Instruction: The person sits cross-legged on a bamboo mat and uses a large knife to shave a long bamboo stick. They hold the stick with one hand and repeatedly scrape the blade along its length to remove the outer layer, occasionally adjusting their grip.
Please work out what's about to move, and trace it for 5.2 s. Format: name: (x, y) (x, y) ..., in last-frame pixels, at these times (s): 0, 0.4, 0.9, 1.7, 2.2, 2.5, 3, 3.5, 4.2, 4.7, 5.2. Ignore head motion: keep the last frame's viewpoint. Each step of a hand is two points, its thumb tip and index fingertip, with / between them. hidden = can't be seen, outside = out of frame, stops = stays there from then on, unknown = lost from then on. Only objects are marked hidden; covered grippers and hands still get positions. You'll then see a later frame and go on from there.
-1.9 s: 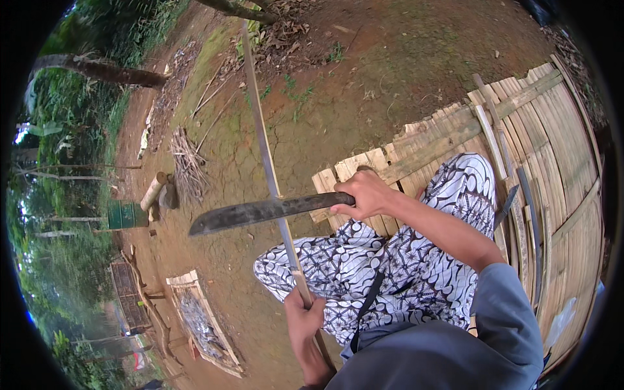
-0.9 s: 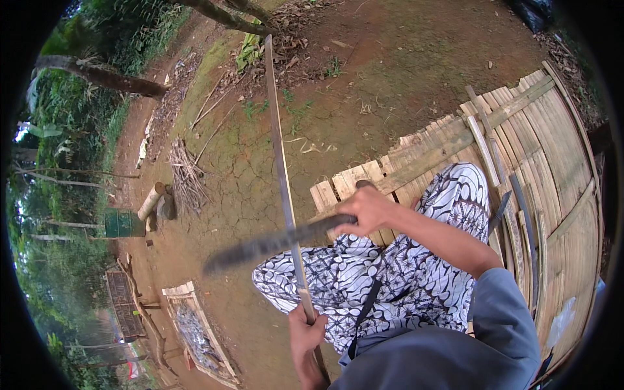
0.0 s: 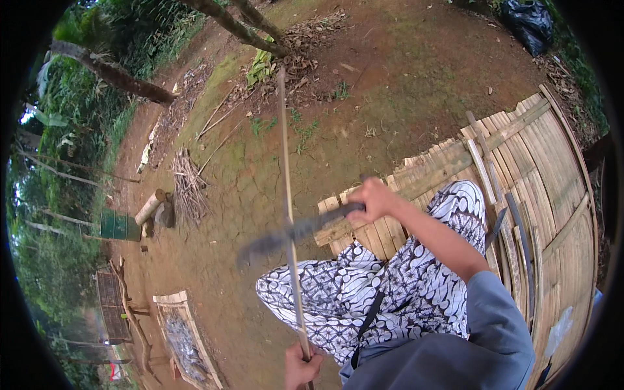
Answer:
large dark machete knife: (312, 225) (307, 257) (293, 225) (313, 286) (303, 199) (307, 251) (356, 95) (303, 260) (315, 250) (304, 274) (308, 277)
long bamboo stick: (292, 234) (276, 235) (269, 236) (296, 230) (306, 220) (297, 216) (322, 220) (279, 210) (288, 199) (286, 193) (301, 197)
left hand: (318, 354)/(310, 354) (319, 338)/(311, 350) (306, 334)/(306, 347) (317, 329)/(313, 338) (319, 338)/(316, 346) (313, 335)/(309, 343) (315, 354)/(313, 363) (304, 322)/(303, 334) (306, 327)/(308, 338) (309, 300)/(315, 314) (317, 300)/(320, 315)
right hand: (347, 225)/(357, 210) (340, 248)/(350, 230) (337, 231)/(352, 218) (339, 266)/(345, 245) (344, 200)/(355, 190) (338, 234)/(347, 212) (371, 123)/(379, 137) (332, 240)/(338, 220) (345, 235)/(351, 211) (334, 250)/(345, 226) (333, 250)/(343, 226)

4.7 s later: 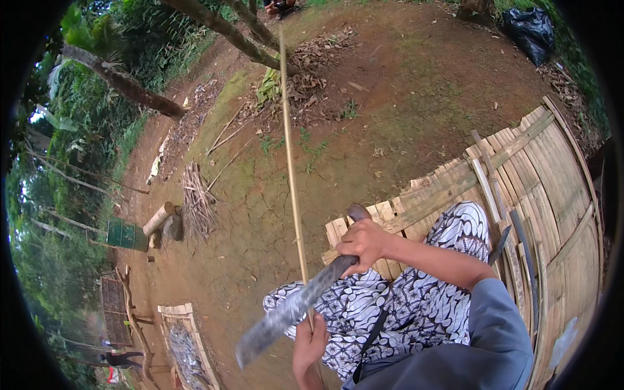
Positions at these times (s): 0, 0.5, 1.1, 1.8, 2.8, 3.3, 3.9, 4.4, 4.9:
large dark machete knife: (312, 292) (316, 295) (313, 209) (312, 192) (363, 125) (416, 105) (384, 126) (296, 199) (361, 147)
long bamboo stick: (296, 214) (311, 219) (306, 225) (301, 232) (317, 250) (338, 247) (346, 240) (324, 246) (245, 272)
left hand: (316, 317)/(321, 330) (324, 316)/(327, 331) (323, 331)/(327, 343) (317, 350)/(317, 348) (311, 384)/(310, 378) (321, 369)/(311, 371) (341, 360)/(332, 366) (337, 319)/(342, 324) (289, 358)/(295, 362)
right hand: (342, 270)/(353, 247) (341, 270)/(351, 247) (350, 226)/(363, 213) (350, 209)/(367, 204) (380, 146)/(391, 156) (415, 117)/(411, 144) (360, 166)/(367, 171) (333, 227)/(348, 218) (366, 159)/(379, 176)

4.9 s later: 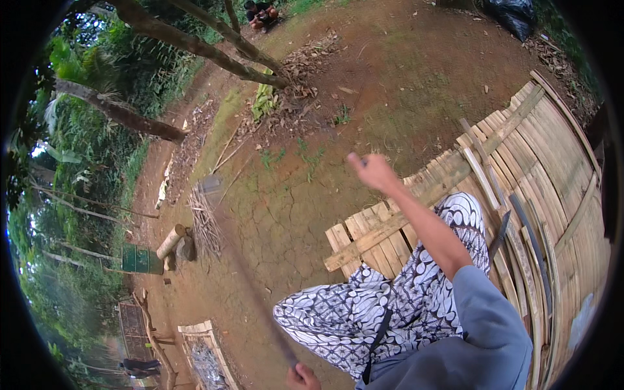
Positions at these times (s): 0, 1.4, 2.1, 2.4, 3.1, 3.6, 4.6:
large dark machete knife: (346, 154) (298, 281) (291, 261) (352, 160) (300, 301) (304, 318) (308, 283)
long bamboo stick: (250, 285) (290, 276) (282, 278) (260, 287) (299, 281) (302, 278) (291, 293)
left hand: (298, 363)/(305, 367) (306, 336)/(307, 342) (298, 345)/(298, 356) (290, 347)/(293, 355) (319, 320)/(329, 322) (323, 315)/(328, 307) (315, 335)/(312, 328)
right hand: (352, 165)/(368, 179) (325, 274)/(342, 261) (326, 252)/(343, 247) (361, 171)/(366, 196) (326, 299)/(336, 278) (332, 311)/(343, 292) (340, 275)/(355, 262)

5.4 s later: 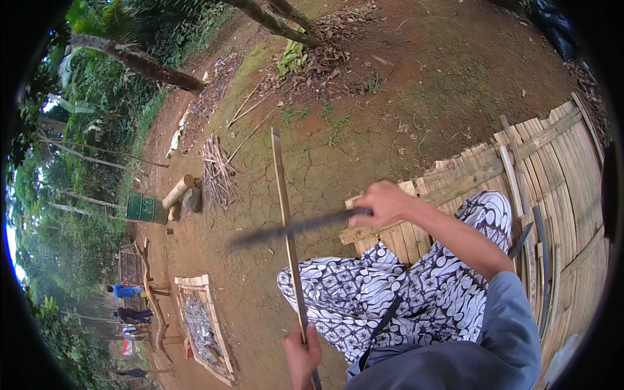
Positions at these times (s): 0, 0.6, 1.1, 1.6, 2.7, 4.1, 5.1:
large dark machete knife: (314, 223) (333, 206) (355, 164) (394, 130) (334, 166) (330, 286) (319, 242)
long bamboo stick: (293, 258) (297, 262) (309, 266) (303, 255) (325, 249) (305, 248) (295, 252)
left hand: (311, 324)/(310, 322) (311, 326)/(313, 317) (314, 332)/(316, 326) (314, 345)/(311, 349) (332, 309)/(335, 311) (313, 295)/(326, 301) (309, 296)/(319, 303)
right hand: (351, 225)/(369, 216) (364, 215)/(384, 209) (374, 179)/(396, 185) (400, 141)/(412, 161) (365, 189)/(385, 199) (361, 272)/(374, 251) (364, 245)/(379, 237)

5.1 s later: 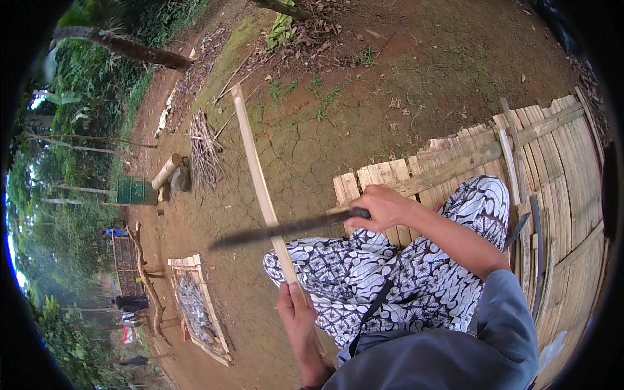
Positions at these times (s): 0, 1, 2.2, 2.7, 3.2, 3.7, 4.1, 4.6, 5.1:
large dark machete knife: (302, 225) (309, 286) (302, 211) (299, 226) (311, 273) (302, 223) (304, 203) (305, 256) (313, 270)
long bamboo stick: (277, 237) (274, 233) (274, 241) (270, 239) (271, 240) (268, 242) (276, 244) (265, 243) (277, 237)
left hand: (294, 283)/(304, 290) (287, 281)/(303, 289) (283, 279)/(299, 287) (282, 278)/(299, 285) (284, 283)/(299, 287) (278, 281)/(296, 288) (284, 284)/(301, 292) (278, 285)/(295, 294) (286, 286)/(302, 296)
right hand: (350, 228)/(367, 219) (345, 267)/(356, 241) (344, 218)/(365, 205) (345, 237)/(364, 219) (349, 257)/(361, 236) (349, 230)/(366, 215) (348, 219)/(370, 208) (347, 246)/(361, 226) (352, 253)/(363, 230)

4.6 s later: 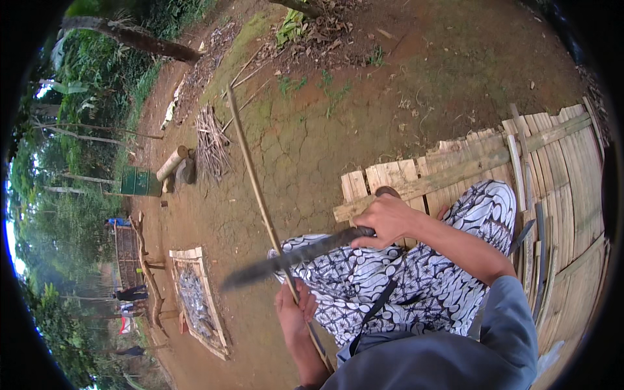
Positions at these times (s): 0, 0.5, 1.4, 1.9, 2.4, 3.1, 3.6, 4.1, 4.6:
large dark machete knife: (312, 251) (320, 265) (315, 219) (309, 216) (319, 263) (315, 175) (344, 157) (380, 116) (310, 248)
long bamboo stick: (273, 236) (285, 230) (298, 239) (287, 241) (300, 236) (307, 239) (313, 254) (274, 243) (307, 236)
left hand: (284, 279)/(300, 288) (292, 280)/(307, 291) (299, 285)/(312, 297) (291, 286)/(307, 298) (301, 285)/(318, 296) (308, 301)/(321, 314) (307, 318)/(318, 330) (285, 326)/(301, 335) (315, 283)/(322, 288)
right hand: (355, 243)/(370, 224) (360, 250)/(372, 227) (357, 222)/(376, 211) (354, 224)/(371, 213) (360, 240)/(371, 223) (360, 195)/(379, 191) (372, 176)/(393, 174) (395, 130)/(413, 147) (346, 250)/(363, 232)

